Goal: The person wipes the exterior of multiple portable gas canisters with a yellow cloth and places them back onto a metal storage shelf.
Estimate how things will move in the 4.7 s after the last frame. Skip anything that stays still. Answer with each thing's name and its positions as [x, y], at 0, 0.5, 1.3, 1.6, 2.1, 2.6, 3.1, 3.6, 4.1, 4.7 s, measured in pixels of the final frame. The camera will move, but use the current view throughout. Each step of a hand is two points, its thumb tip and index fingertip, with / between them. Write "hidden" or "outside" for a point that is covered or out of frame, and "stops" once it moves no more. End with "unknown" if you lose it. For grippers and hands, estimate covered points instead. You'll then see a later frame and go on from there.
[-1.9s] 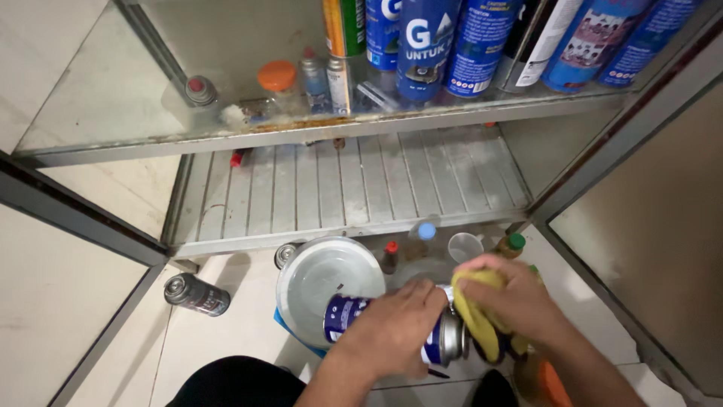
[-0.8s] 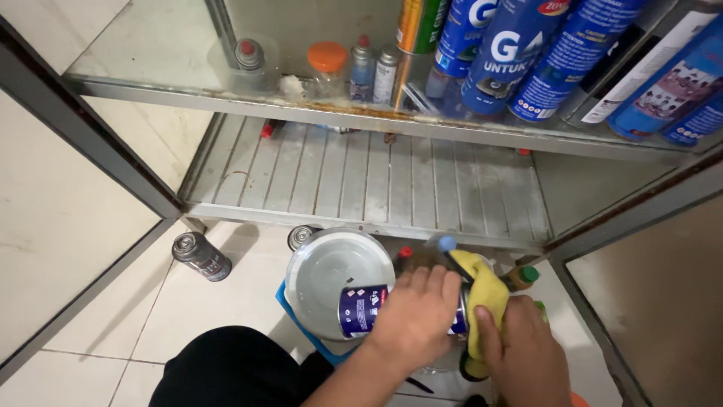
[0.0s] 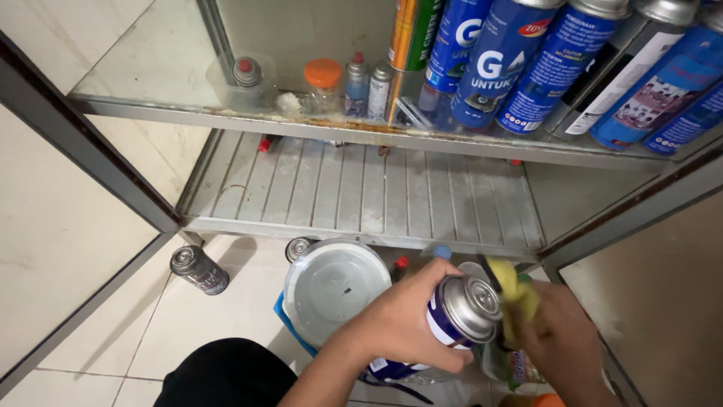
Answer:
navy and white gas canister without cap: [435, 326] [440, 331] [446, 317] [415, 315] [414, 312] [472, 327] [472, 341] [460, 325] [487, 332] [573, 344]
yellow and grey cloth: [512, 300] [476, 301] [502, 302] [485, 288] [489, 290] [591, 293] [476, 255] [421, 250] [434, 261] [530, 297]
left hand: [465, 361]/[463, 282] [464, 366]/[469, 308] [465, 350]/[454, 273] [456, 324]/[443, 269] [459, 332]/[444, 271] [487, 356]/[473, 280] [491, 358]/[495, 292] [491, 323]/[457, 262] [446, 280]/[455, 256] [536, 317]/[517, 272]
right hand: [510, 308]/[523, 298] [481, 327]/[492, 302] [513, 303]/[496, 300] [483, 319]/[490, 298] [487, 324]/[496, 303] [615, 277]/[594, 269] [503, 310]/[505, 288] [470, 346]/[500, 280] [481, 338]/[506, 278] [569, 351]/[598, 295]

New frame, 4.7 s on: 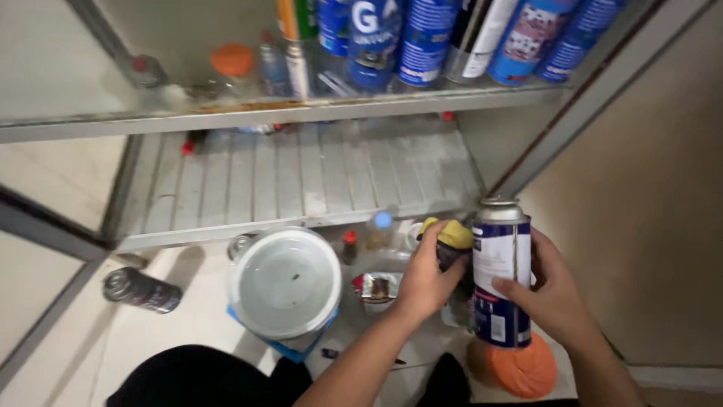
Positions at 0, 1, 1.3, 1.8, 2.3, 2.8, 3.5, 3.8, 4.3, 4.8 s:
navy and white gas canister without cap: [502, 275] [535, 271] [537, 271] [531, 270] [457, 217] [349, 39] outside outside outside outside
yellow and grey cloth: [451, 241] [490, 258] [493, 260] [487, 280] [487, 280] hidden hidden hidden hidden hidden
left hand: [466, 258]/[445, 220] [501, 295]/[502, 257] [497, 287]/[495, 255] [482, 263]/[483, 244] [434, 203]/[434, 186] [336, 72]/outside [283, 29]/outside [304, 40]/outside [299, 33]/outside [295, 28]/outside
right hand: [498, 282]/[517, 225] [529, 278]/[560, 233] [531, 277]/[560, 234] [525, 275]/[548, 233] [447, 223]/[476, 176] [336, 71]/outside outside outside [301, 13]/outside [329, 52]/[335, 28]

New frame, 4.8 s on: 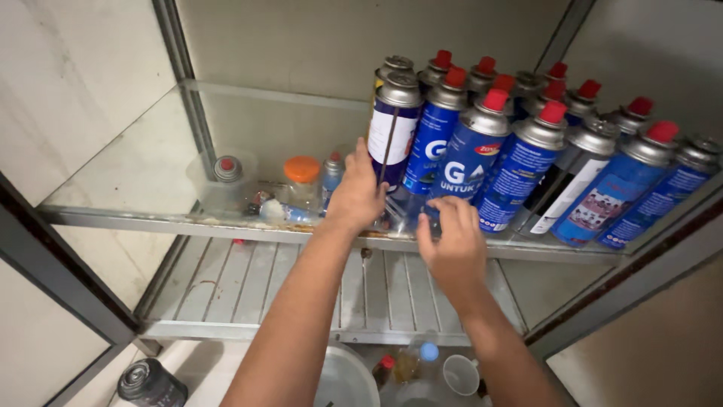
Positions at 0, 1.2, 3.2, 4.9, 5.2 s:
yellow and grey cloth: hidden outside [277, 400] [542, 331] [510, 306]
Tokai gas canister with red cap: hidden hidden outside [352, 380] [461, 323]
left hand: [387, 186]/[357, 137] outside outside outside/[346, 335] [482, 318]/[467, 285]
right hand: [423, 218]/[433, 203] outside [310, 380]/[322, 335] [594, 322]/[593, 263] [533, 296]/[524, 257]

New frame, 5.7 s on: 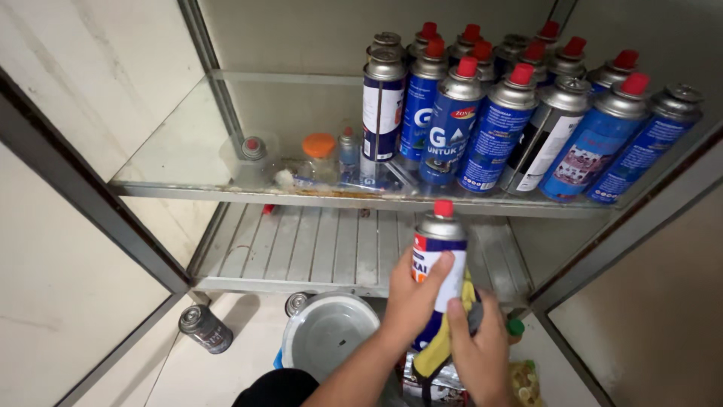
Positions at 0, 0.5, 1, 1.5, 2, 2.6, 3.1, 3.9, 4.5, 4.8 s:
yellow and grey cloth: [447, 333] [498, 291] [448, 330] [506, 296] [470, 362] [502, 321] [546, 343] [455, 339] [476, 338] [509, 340]
Tokai gas canister with red cap: [436, 275] [464, 326] [414, 280] [468, 346] [437, 304] [458, 339] [478, 373] [426, 316] [448, 367] [458, 373]
left hand: [449, 258]/[445, 251] [481, 308]/[470, 288] [418, 258]/[417, 257] [487, 330]/[480, 313] [438, 286]/[433, 271] [480, 328]/[471, 301] [493, 354]/[494, 333] [420, 273]/[428, 275] [453, 315]/[460, 316] [490, 362]/[469, 321]
right hand: [455, 304]/[466, 290] [526, 273]/[506, 273] [444, 341]/[464, 312] [530, 266]/[513, 254] [479, 321]/[464, 320] [495, 319]/[525, 294] [538, 297]/[511, 285] [468, 334]/[472, 324] [481, 327]/[503, 303] [506, 301]/[490, 298]

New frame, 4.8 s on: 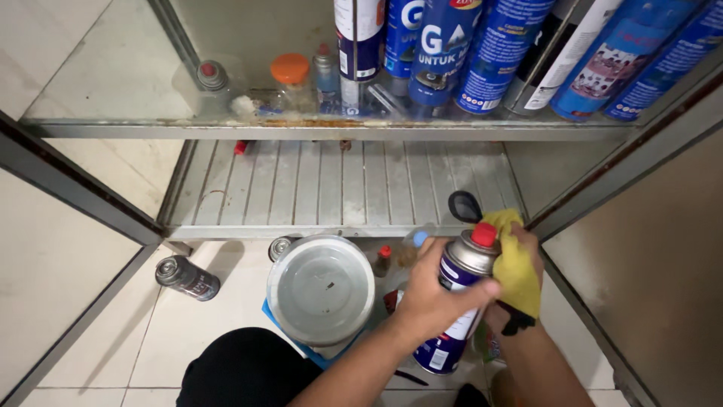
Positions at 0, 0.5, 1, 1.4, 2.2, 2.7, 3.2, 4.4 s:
yellow and grey cloth: [512, 266] [456, 322] [505, 265] [469, 298] [467, 298] [446, 301] [494, 251] [490, 270]
Tokai gas canister with red cap: [458, 301] [421, 253] [462, 293] [438, 258] [446, 270] [417, 241] [458, 268] [454, 287]
left hand: [492, 289]/[469, 249] [418, 209]/[399, 188] [491, 266]/[475, 246] [452, 226]/[446, 209] [477, 248]/[453, 227] [412, 193]/[404, 198] [461, 238]/[460, 221] [444, 240]/[457, 226]
right hand: [511, 225]/[492, 223] [463, 282]/[458, 273] [503, 263]/[531, 233] [458, 259]/[462, 251] [470, 258]/[472, 251] [449, 301]/[464, 277] [501, 234]/[519, 212] [506, 230]/[494, 222]

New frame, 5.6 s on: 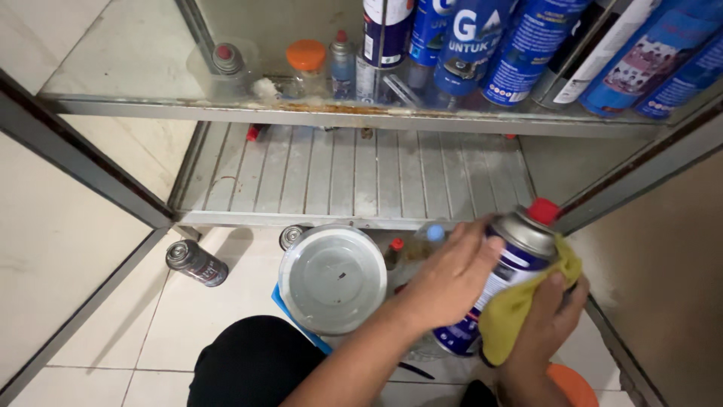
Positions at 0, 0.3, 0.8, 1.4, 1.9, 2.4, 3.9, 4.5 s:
yellow and grey cloth: [522, 303] [513, 261] [491, 279] [473, 280] [518, 266] [448, 314] [478, 289] [487, 311]
Tokai gas canister with red cap: [494, 280] [477, 278] [456, 266] [451, 249] [473, 274] [429, 233] [425, 232] [449, 222]
left hand: [489, 245]/[487, 221] [451, 233]/[472, 231] [412, 213]/[443, 214] [412, 195]/[433, 210] [491, 242]/[484, 229] [394, 182]/[405, 176] [365, 198]/[409, 200] [381, 183]/[424, 189]
right hand: [553, 274]/[555, 258] [522, 256]/[538, 240] [499, 230]/[486, 236] [461, 279]/[492, 251] [533, 218]/[519, 210] [463, 275]/[455, 271] [507, 269]/[499, 263] [469, 271]/[464, 268]

